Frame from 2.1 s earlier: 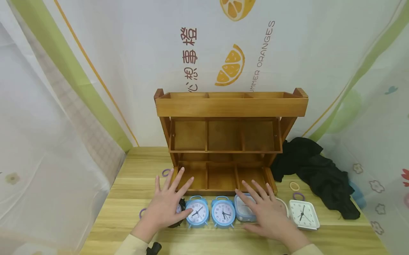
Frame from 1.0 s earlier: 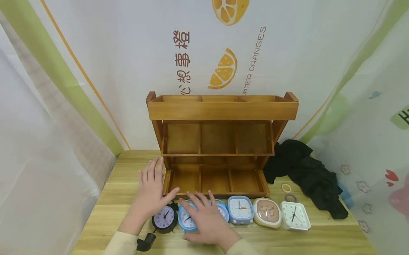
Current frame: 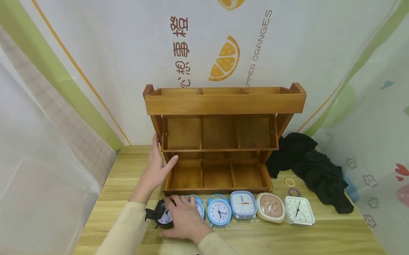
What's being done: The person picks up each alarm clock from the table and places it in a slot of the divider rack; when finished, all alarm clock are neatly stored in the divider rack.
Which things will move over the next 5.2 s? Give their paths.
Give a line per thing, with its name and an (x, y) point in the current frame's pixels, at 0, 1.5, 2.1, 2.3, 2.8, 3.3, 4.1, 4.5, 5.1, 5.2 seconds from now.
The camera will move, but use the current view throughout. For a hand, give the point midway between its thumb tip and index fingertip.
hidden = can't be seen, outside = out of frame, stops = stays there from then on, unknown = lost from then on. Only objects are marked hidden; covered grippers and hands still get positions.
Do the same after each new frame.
black round alarm clock: (166, 215) (164, 215) (165, 216) (164, 216) (170, 200) (181, 183) (188, 173) (189, 173) (186, 175) (186, 176)
right hand: (160, 217) (164, 218) (163, 217) (162, 218) (167, 202) (180, 185) (186, 175) stops

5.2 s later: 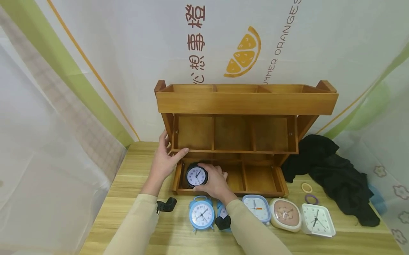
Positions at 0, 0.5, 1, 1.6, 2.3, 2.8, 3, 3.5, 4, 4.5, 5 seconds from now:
blue round twin-bell alarm clock: (202, 215) (202, 215) (202, 215) (202, 215) (202, 215) (200, 222) (200, 222) (199, 223) (199, 223) (199, 226) (200, 220)
right hand: (194, 178) (195, 177) (196, 177) (194, 186) (191, 212) (195, 220) (196, 221) (196, 220) (197, 220) (196, 222) (197, 213)

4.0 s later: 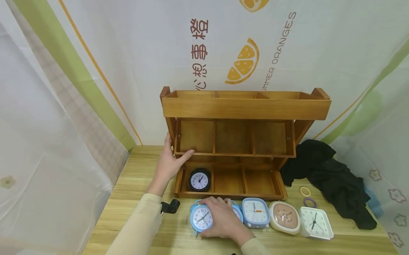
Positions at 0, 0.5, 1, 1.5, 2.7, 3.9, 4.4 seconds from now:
blue round twin-bell alarm clock: (202, 218) (202, 220) (203, 213) (214, 195) (230, 179) stops
right hand: (198, 221) (197, 223) (199, 214) (211, 196) (227, 180) stops

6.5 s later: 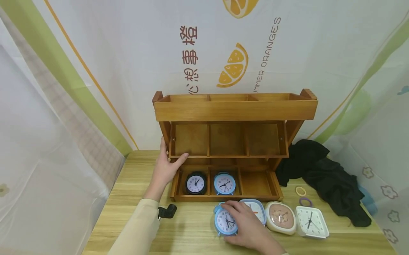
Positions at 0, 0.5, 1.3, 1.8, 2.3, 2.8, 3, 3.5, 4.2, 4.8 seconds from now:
blue round twin-bell alarm clock: (226, 221) (226, 221) (226, 223) (227, 219) (235, 210) (246, 202) (251, 195) (257, 188) (259, 182) (256, 182)
right hand: (222, 223) (222, 222) (221, 225) (222, 220) (232, 211) (243, 203) (248, 197) (255, 189) (258, 182) (255, 182)

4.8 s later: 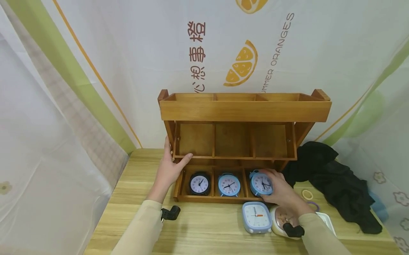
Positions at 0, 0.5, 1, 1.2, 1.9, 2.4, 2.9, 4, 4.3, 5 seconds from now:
light blue square alarm clock: (257, 217) (257, 217) (257, 217) (257, 217) (257, 217) (256, 219) (255, 220) (248, 225) (245, 220) (244, 187)
right hand: (261, 184) (260, 185) (261, 185) (261, 185) (253, 197) (250, 215) (248, 220) (243, 226) (241, 221) (238, 188)

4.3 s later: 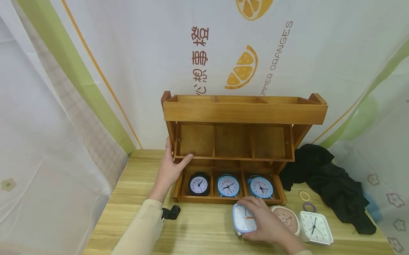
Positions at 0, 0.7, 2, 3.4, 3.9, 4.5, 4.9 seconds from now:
light blue square alarm clock: (245, 218) (244, 185) (209, 144) (197, 142) stops
right hand: (240, 221) (238, 188) (205, 146) (189, 144) (190, 145) (205, 152) (221, 159)

